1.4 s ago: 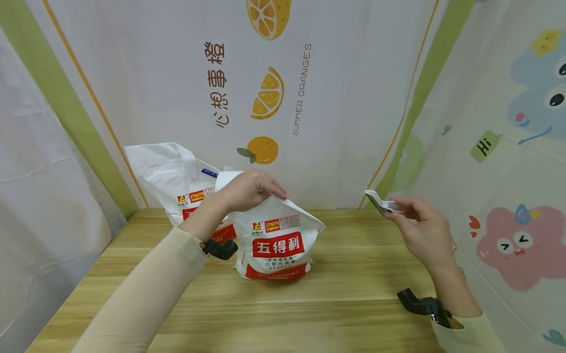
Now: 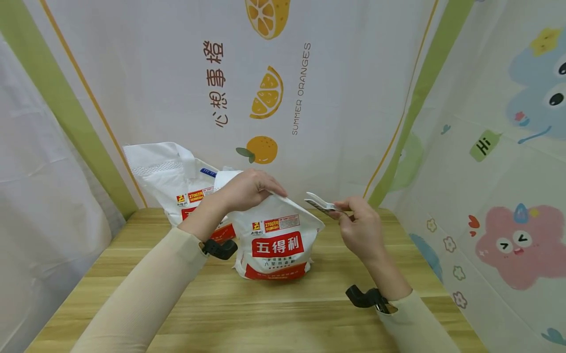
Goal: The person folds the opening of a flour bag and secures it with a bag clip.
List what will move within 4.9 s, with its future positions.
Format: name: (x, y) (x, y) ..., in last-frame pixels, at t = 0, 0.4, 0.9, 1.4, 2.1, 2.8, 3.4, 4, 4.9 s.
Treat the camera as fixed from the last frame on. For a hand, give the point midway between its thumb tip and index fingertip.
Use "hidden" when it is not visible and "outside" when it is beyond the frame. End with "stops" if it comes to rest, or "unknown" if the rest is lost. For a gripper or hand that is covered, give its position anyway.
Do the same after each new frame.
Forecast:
black and white bag clip: (322, 205) (306, 207) (310, 206) (310, 205) (297, 205) (295, 201) (304, 204) stops
left hand: (274, 196) (276, 195) (277, 194) (276, 193) (273, 191) (274, 191) (282, 184) (274, 175) (276, 165)
right hand: (329, 211) (315, 213) (317, 209) (317, 208) (304, 210) (301, 208) (315, 226) stops

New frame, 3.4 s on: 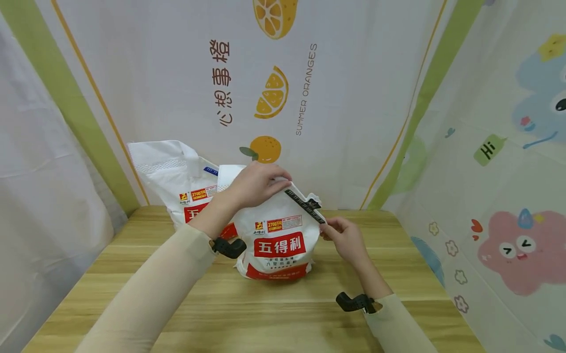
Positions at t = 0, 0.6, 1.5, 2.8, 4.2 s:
left hand: (286, 184) (279, 175) (281, 165) (226, 181) (235, 224)

